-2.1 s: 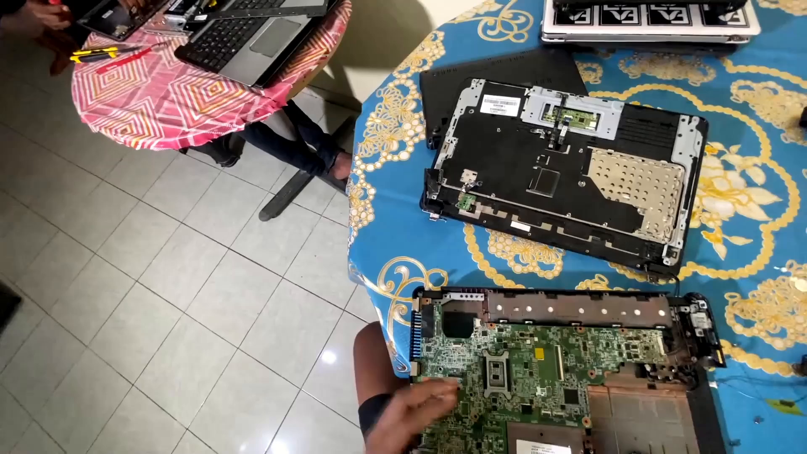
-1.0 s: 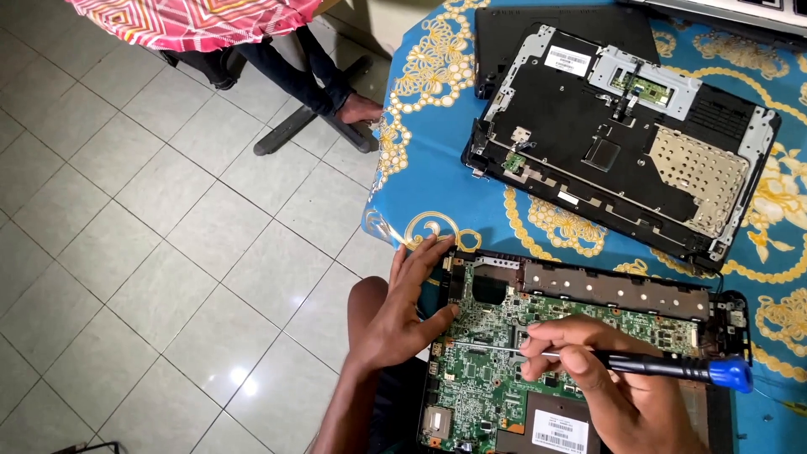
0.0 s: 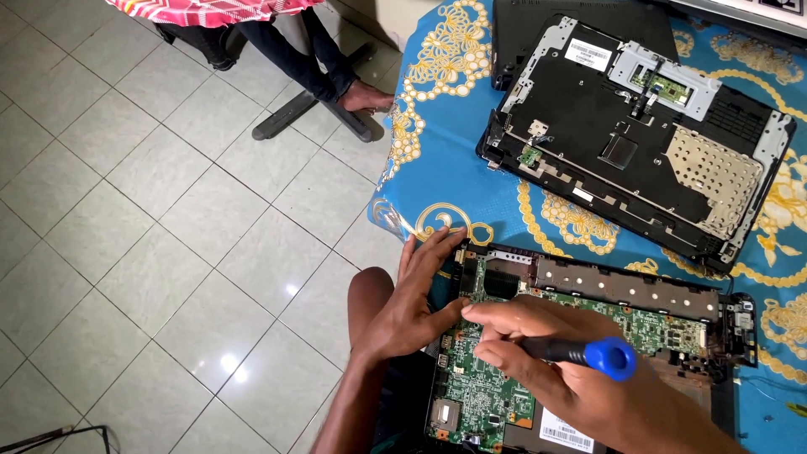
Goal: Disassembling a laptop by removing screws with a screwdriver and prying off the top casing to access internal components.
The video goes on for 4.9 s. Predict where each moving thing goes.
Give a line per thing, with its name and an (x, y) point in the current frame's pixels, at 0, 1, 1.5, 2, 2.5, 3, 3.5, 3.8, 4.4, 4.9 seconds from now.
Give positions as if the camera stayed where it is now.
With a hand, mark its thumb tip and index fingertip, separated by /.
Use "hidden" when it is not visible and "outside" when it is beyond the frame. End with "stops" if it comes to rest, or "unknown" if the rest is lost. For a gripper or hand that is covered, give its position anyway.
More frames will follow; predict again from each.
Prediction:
blue-capped black screwdriver: (561, 351) (528, 346) (487, 353) (484, 388) (480, 440) (447, 439) (481, 438) (473, 380) (432, 430) (445, 407)
left hand: (466, 301)/(463, 235) (445, 308)/(442, 242) (514, 382)/(523, 323) (491, 411)/(515, 397) (490, 416)/(466, 393) (499, 426)/(491, 367) (470, 407)/(491, 374) (504, 404)/(456, 350) (394, 334)/(381, 373) (482, 388)/(484, 355)
right hand: (494, 354)/(468, 308) (468, 358)/(479, 355) (488, 383)/(477, 328) (531, 411)/(527, 351) (422, 426)/(510, 437) (418, 425)/(498, 431) (471, 434)/(492, 407) (490, 428)/(453, 390) outside/(437, 423) (403, 425)/(467, 391)

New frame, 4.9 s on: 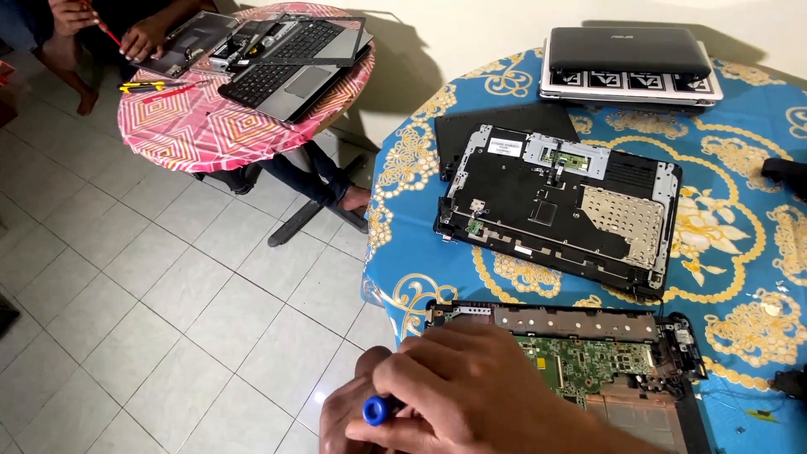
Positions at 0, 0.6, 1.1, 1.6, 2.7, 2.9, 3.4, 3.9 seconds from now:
blue-capped black screwdriver: (380, 409) (396, 399) (399, 402) hidden (405, 380) (413, 370) (422, 349) hidden
left hand: (405, 391)/(412, 372) (415, 383)/(405, 390) (419, 399)/(430, 368) (422, 394)/(438, 352) (398, 371)/(409, 384) (413, 394)/(415, 361) (434, 360)/(410, 378) (431, 382)/(430, 394)
right hand: (349, 424)/(391, 392) (363, 386)/(417, 388) (386, 412)/(409, 392) (397, 410)/(360, 384) (379, 388)/(418, 371) (393, 393)/(395, 357) (376, 371)/(413, 346) (399, 409)/(385, 401)

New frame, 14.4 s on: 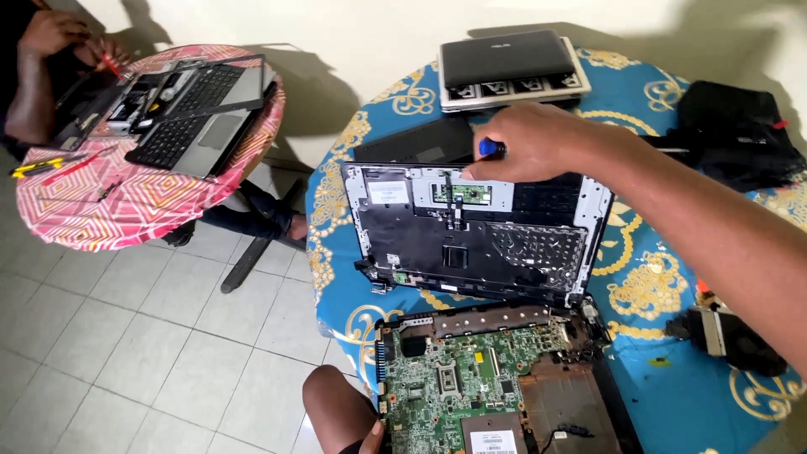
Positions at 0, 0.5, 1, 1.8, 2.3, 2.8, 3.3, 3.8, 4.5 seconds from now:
blue-capped black screwdriver: (494, 149) (496, 149) (487, 149) (492, 163) (519, 194) (553, 315) (515, 236) (501, 195) (494, 197)
laptop with exposed green motherboard: hidden hidden (499, 373) (506, 364) (493, 384) (496, 391) (496, 402) (500, 397) (500, 397)
black and silver laptop top casing: (477, 233) (482, 227) (484, 225) (485, 231) (498, 244) (466, 311) (479, 276) (484, 253) (477, 253)
right hand: (465, 170)/(492, 172) (476, 195)/(481, 151) (474, 198)/(476, 151) (479, 209)/(472, 157) (501, 236)/(490, 191) (552, 327)/(507, 286) (501, 268)/(487, 230) (494, 232)/(476, 190) (485, 224)/(484, 196)

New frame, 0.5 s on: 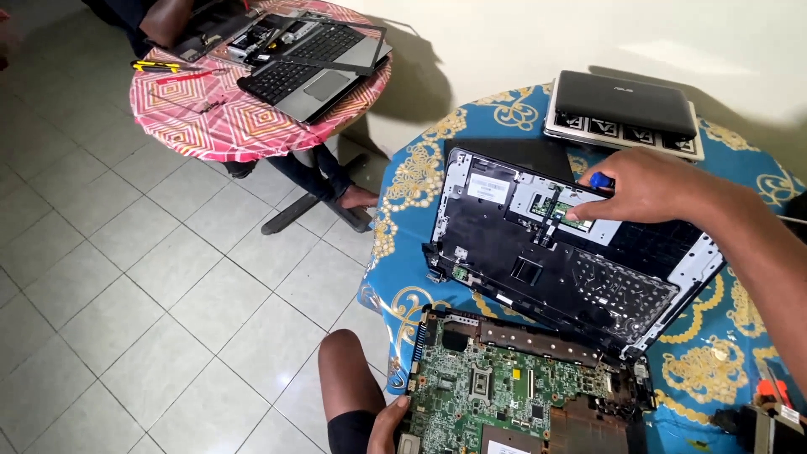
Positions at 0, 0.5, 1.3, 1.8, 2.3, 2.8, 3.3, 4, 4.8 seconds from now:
blue-capped black screwdriver: (605, 183) (593, 180) (597, 195) (620, 232) (618, 357) (607, 269) (601, 226) (595, 226) (612, 225)
laptop with exposed green motherboard: hidden (526, 398) (530, 393) (523, 404) (521, 413) (524, 421) (531, 416) stops
black and silver laptop top casing: (561, 252) (562, 252) (565, 257) (578, 273) (526, 325) (554, 296) (563, 276) (558, 273) (573, 280)
right hand: (571, 220)/(584, 181) (565, 222)/(577, 179) (572, 233)/(573, 184) (590, 266)/(586, 220) (613, 369)/(578, 314) (583, 295)/(575, 255) (583, 259)/(572, 214) (577, 249)/(583, 222) (585, 244)/(628, 251)

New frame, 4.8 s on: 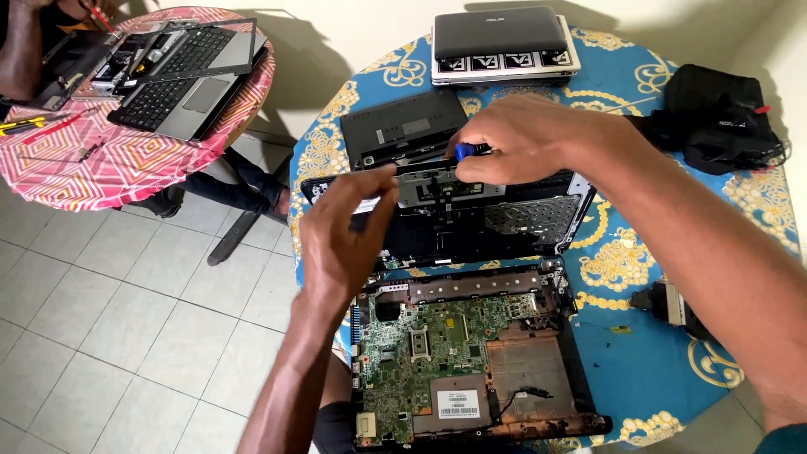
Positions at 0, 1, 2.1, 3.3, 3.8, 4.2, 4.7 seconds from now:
blue-capped black screwdriver: (472, 151) (424, 160) (658, 350) (677, 227) (672, 211) (671, 213) (689, 217)
black and silver laptop top casing: (454, 214) (467, 218) (487, 214) (490, 232) (466, 229) (461, 226) (464, 236)
left hand: (390, 191)/(397, 179) (410, 157)/(388, 129) (421, 205)/(440, 170) (407, 247)/(426, 191) (346, 260)/(355, 193) (331, 262)/(333, 197) (335, 261)/(336, 196)
right hand: (455, 177)/(492, 171) (422, 152)/(417, 151) (631, 351)/(631, 342) (609, 230)/(621, 169) (603, 213)/(621, 182) (605, 218)/(620, 171) (614, 226)/(628, 167)

